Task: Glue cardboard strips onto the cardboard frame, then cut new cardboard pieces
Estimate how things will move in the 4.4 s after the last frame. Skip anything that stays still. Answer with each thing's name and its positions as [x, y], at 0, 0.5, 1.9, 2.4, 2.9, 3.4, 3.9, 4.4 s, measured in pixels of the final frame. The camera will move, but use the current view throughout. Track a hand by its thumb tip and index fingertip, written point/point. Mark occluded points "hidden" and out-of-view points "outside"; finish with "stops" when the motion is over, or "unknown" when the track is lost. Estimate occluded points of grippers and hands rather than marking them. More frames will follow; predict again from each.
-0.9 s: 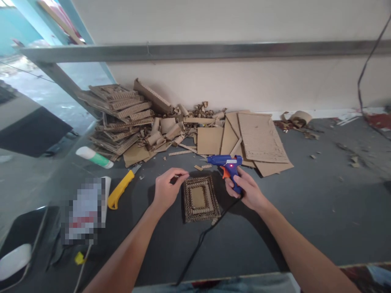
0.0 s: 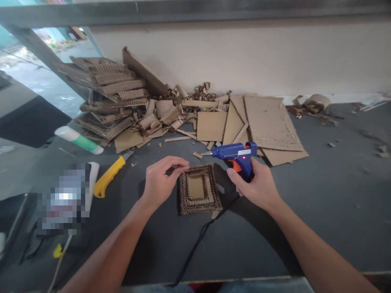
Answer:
blue hot glue gun: [238, 155] [232, 159] stops
left hand: [185, 165]/[187, 166] [188, 166]/[190, 166] [196, 171]/[193, 170] stops

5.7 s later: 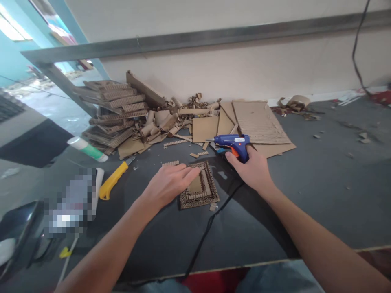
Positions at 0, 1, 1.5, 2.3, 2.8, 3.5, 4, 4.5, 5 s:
left hand: [186, 174]/[196, 173] [188, 176]/[196, 172] [176, 183]/[180, 176] [182, 186]/[184, 192] [181, 186]/[182, 192] [182, 184]/[184, 184] [182, 183]/[185, 184] [183, 183]/[180, 189] [184, 184]/[180, 191]

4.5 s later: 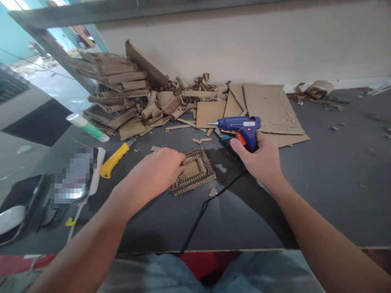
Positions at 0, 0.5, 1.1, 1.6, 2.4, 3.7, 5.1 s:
blue hot glue gun: [243, 128] [243, 129] [242, 130] [244, 129] [243, 130] [238, 133] [237, 135]
short cardboard strip: [197, 141] [197, 141] [197, 141] [197, 141] hidden [182, 142] [189, 154]
left hand: [182, 167]/[178, 173] [183, 168]/[179, 176] [184, 168]/[178, 174] [182, 154]/[178, 157] [191, 145]/[189, 146] [176, 143]/[180, 144] [184, 162]/[187, 154]
right hand: [233, 140]/[240, 145] [232, 141]/[239, 145] [231, 141]/[240, 146] [232, 139]/[241, 146] [231, 140]/[239, 143] [227, 145]/[236, 149] [227, 147]/[235, 147]

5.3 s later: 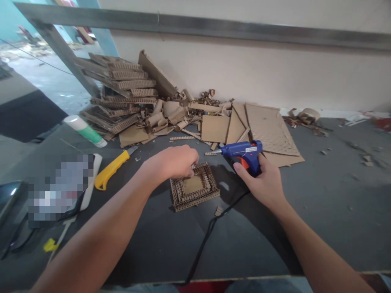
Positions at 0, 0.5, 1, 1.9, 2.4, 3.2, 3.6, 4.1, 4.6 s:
blue hot glue gun: [246, 153] [251, 150] [250, 151] [246, 152] [238, 157] [227, 166] [224, 170] stops
short cardboard strip: [194, 167] [198, 165] [193, 165] [184, 160] stops
left hand: [190, 175]/[194, 167] [195, 171]/[199, 167] [189, 171]/[194, 166] [188, 168]/[186, 166] [190, 186]/[189, 180] [191, 188]/[190, 180] stops
right hand: [236, 164]/[242, 163] [241, 161]/[247, 163] [239, 162]/[247, 164] [236, 163]/[242, 163] [231, 168]/[244, 174] [224, 176]/[236, 179] [225, 178]/[229, 175] [225, 177]/[229, 175] [226, 179]/[228, 172]

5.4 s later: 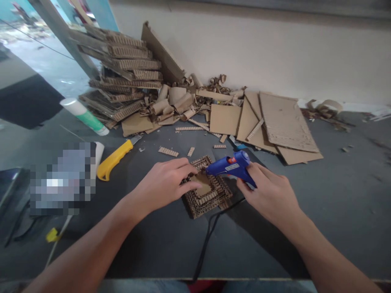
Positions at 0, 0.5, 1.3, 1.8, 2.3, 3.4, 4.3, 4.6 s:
blue hot glue gun: [233, 166] [234, 166] [250, 153] [252, 152] [252, 152] [252, 151] stops
left hand: [199, 183]/[195, 174] [199, 183]/[195, 175] [195, 173]/[196, 174] [195, 173]/[199, 174] [186, 173]/[197, 178] [199, 169]/[200, 176] stops
right hand: [243, 174]/[241, 166] [236, 174]/[241, 168] [243, 165]/[256, 170] [244, 165]/[257, 170] [244, 164]/[257, 169] stops

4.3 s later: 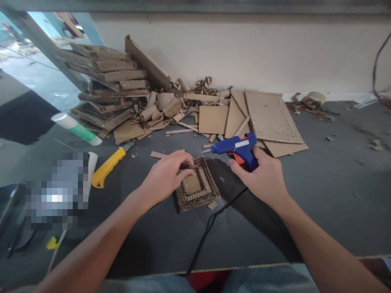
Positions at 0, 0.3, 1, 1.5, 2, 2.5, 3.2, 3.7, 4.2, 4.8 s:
short cardboard strip: [181, 153] [181, 153] [181, 153] [181, 153] [181, 153] [181, 153] [181, 153] [182, 152] [186, 163] [194, 181]
left hand: [192, 168]/[190, 169] [191, 170]/[190, 169] [188, 165]/[192, 167] [179, 174]/[193, 174] [170, 156]/[181, 150] [174, 157]/[175, 153] [168, 158]/[165, 148] [169, 160]/[186, 155] [173, 157]/[179, 157] [195, 182]/[195, 181]

